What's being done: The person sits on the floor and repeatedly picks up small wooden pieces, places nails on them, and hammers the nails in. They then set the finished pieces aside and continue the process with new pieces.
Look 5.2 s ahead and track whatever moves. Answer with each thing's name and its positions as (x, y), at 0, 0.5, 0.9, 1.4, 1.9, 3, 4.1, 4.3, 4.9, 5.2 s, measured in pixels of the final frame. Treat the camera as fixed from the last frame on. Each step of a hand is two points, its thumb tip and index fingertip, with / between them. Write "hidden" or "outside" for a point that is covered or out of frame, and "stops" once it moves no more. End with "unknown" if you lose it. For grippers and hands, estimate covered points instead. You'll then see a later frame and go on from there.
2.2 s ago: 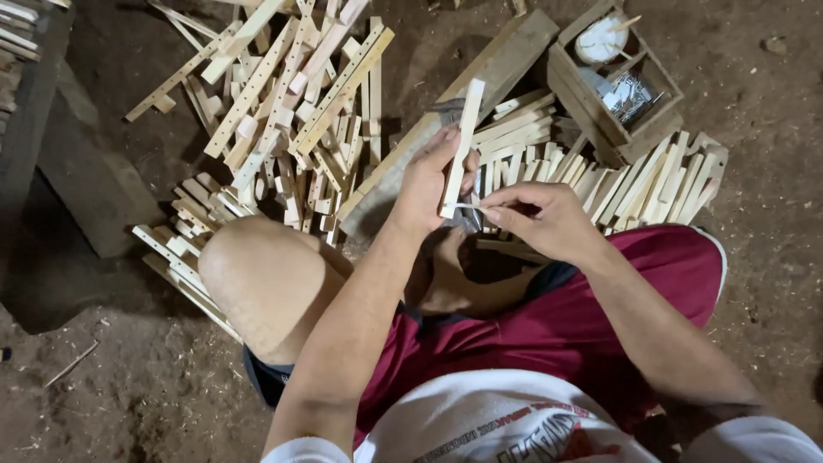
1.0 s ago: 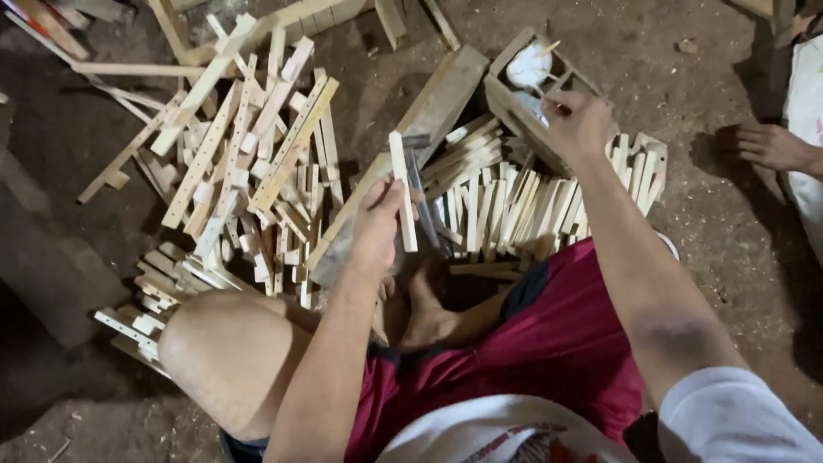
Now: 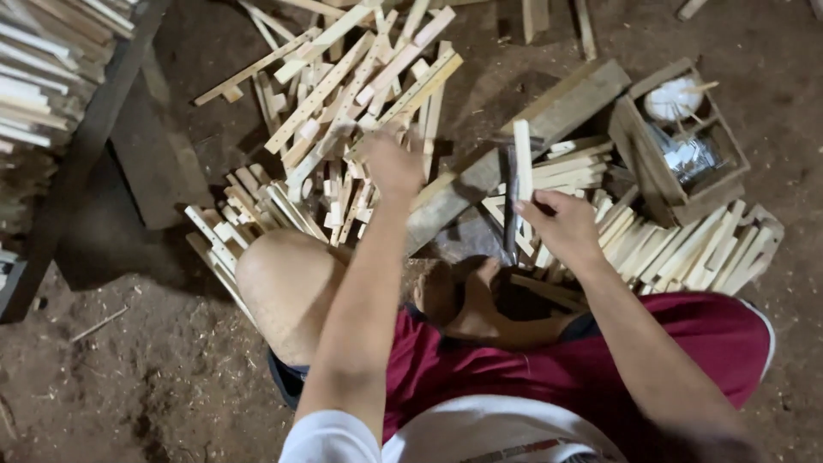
short plain wooden slat: (523, 177) (535, 182) (545, 189) (538, 195) (554, 186) (517, 201) (534, 199) (529, 189) (539, 191) (534, 195)
long drilled wooden strip with blocks: hidden (359, 179) (437, 211) (441, 209) (449, 203) (469, 204) (466, 184) (464, 184) (469, 190) (472, 192)
left hand: (421, 134)/(410, 139) (357, 157)/(352, 150) (379, 261)/(367, 243) (409, 279)/(377, 214) (416, 273)/(394, 236) (428, 255)/(419, 235) (433, 240)/(410, 205) (449, 246)/(413, 197) (453, 232)/(439, 194) (461, 239)/(444, 198)
right hand: (515, 207)/(528, 200) (523, 206)/(535, 204) (524, 210)/(539, 217) (521, 207)/(530, 219) (536, 195)/(542, 210) (500, 216)/(509, 220) (517, 215)/(526, 219) (516, 209)/(526, 212) (521, 209)/(529, 212) (519, 216)/(529, 219)

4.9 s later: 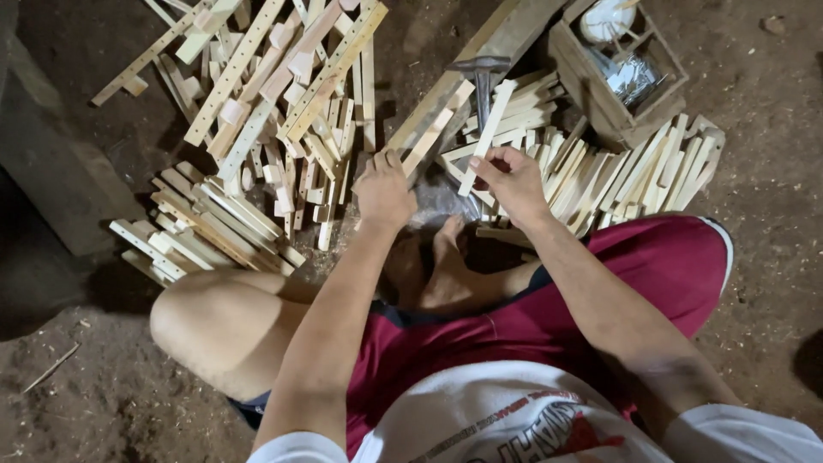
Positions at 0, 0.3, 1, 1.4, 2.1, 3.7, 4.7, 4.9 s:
short plain wooden slat: (487, 136) (484, 141) (457, 135) (440, 124) stops
small metal nail: hidden hidden hidden hidden hidden hidden (637, 73) (583, 89)
left hand: (411, 196)/(389, 159) (420, 202)/(395, 162) (449, 142)/(422, 127) (443, 141)/(435, 126) (448, 128)/(442, 120) (455, 129)/(447, 113) stops
right hand: (473, 158)/(482, 160) (472, 166)/(483, 168) (438, 179)/(450, 178) (492, 150)/(496, 145) (625, 106)/(623, 102) (625, 96)/(633, 87) (649, 77)/(645, 67) (536, 102)/(534, 102)

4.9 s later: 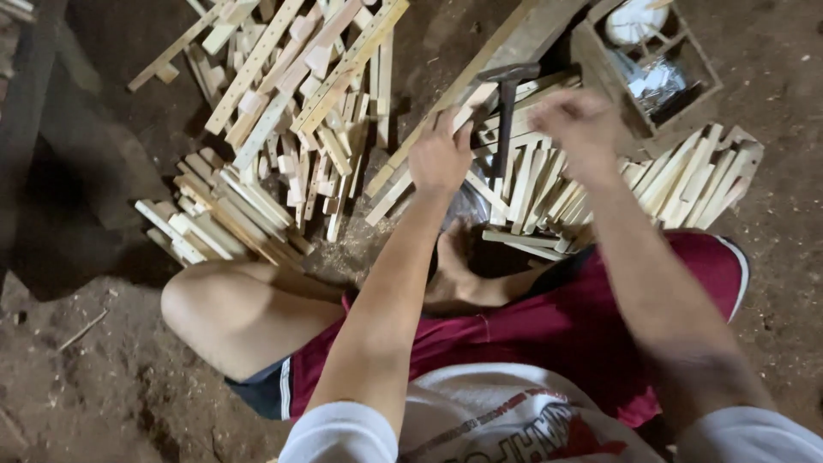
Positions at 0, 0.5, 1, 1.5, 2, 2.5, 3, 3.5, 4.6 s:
metal claw hammer: (507, 105) (507, 105) (506, 105) (554, 92) (499, 124) (493, 129) (502, 121) (506, 123) (494, 125)
small metal nail: (601, 91) (470, 125) (456, 116) (454, 116) (454, 117) (454, 116) hidden hidden hidden
left hand: (465, 127)/(455, 109) (473, 125)/(470, 118) (458, 118)/(462, 110) (455, 119)/(459, 108) (452, 128)/(455, 121) (457, 126)/(459, 114) (466, 131)/(443, 116) (458, 140)/(448, 137) (467, 128)/(454, 130)
right hand: (546, 103)/(543, 103) (479, 128)/(472, 124) (499, 136)/(510, 134) (552, 127)/(531, 142) (509, 159)/(512, 125) (507, 164)/(504, 131) (510, 156)/(509, 126) (512, 155)/(508, 130) (501, 160)/(504, 131)

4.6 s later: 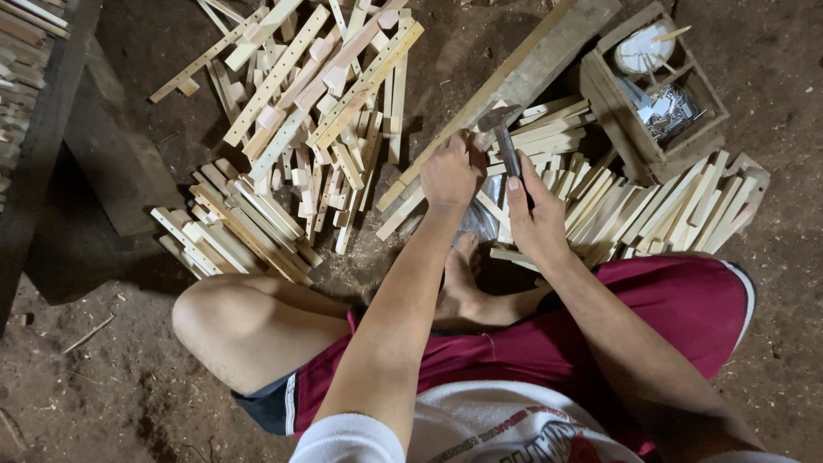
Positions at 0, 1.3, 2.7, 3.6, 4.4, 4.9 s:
short plain wooden slat: (464, 141) (464, 143) (466, 145) (466, 141) (450, 150) (449, 150)
long drilled wooden strip with blocks: (442, 170) (441, 172) (443, 174) (443, 169) (427, 179) (425, 178)
metal claw hammer: (507, 147) (505, 148) (504, 149) (524, 125) (508, 118) (508, 118)
left hand: (478, 149)/(465, 151) (477, 145)/(467, 146) (478, 151)/(465, 157) (477, 157)/(466, 153) (455, 163)/(452, 150) (459, 160)/(452, 149)
right hand: (512, 180)/(516, 153) (510, 188)/(516, 151) (507, 176)/(507, 188) (520, 160)/(517, 161) (598, 124)/(596, 118) (651, 110)/(656, 100)

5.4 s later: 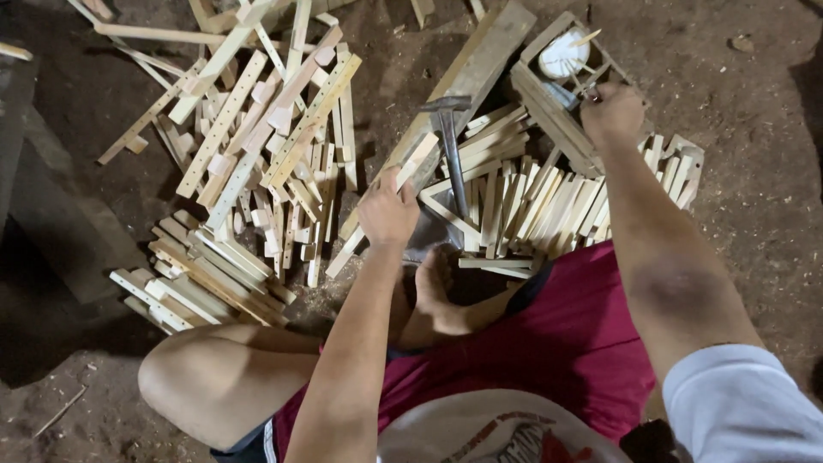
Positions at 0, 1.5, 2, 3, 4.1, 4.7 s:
metal claw hammer: (450, 139) (450, 139) (450, 137) (440, 194) (426, 182) (458, 147)
small metal nail: (592, 95) (412, 178) (399, 178) (402, 177) hidden hidden
right hand: (594, 108)/(584, 96) (417, 189)/(416, 168) (448, 170)/(457, 156) (453, 215)/(456, 224) (435, 203)/(449, 217) (458, 171)/(468, 163)

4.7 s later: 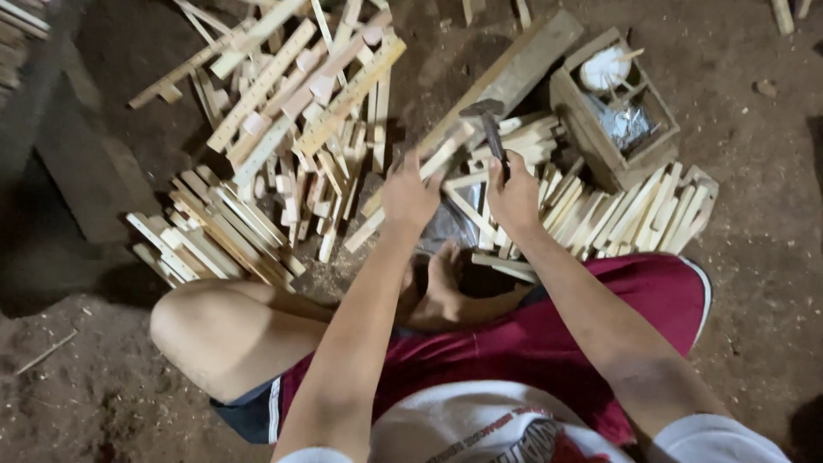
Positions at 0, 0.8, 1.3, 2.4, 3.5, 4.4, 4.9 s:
short plain wooden slat: (431, 165) (426, 185) (429, 187) (417, 175) stops
long drilled wooden strip with blocks: (410, 188) (388, 190) (400, 197) stops
metal claw hammer: (494, 138) (491, 132) (491, 132) (491, 132) (491, 132) (492, 138) (466, 180)
small metal nail: hidden hidden hidden (618, 110) (431, 169) stops
left hand: (441, 178)/(424, 167) (361, 177)/(362, 197) (441, 194)/(429, 177) (424, 180)/(419, 168) (432, 179)/(431, 172) (431, 171)/(431, 165) (429, 173)/(425, 172)
right hand: (491, 160)/(499, 155) (492, 157)/(492, 155) (478, 157)/(474, 170) (622, 108)/(625, 111) (434, 178)/(435, 163) (494, 167)/(485, 177) (476, 206)/(470, 215)

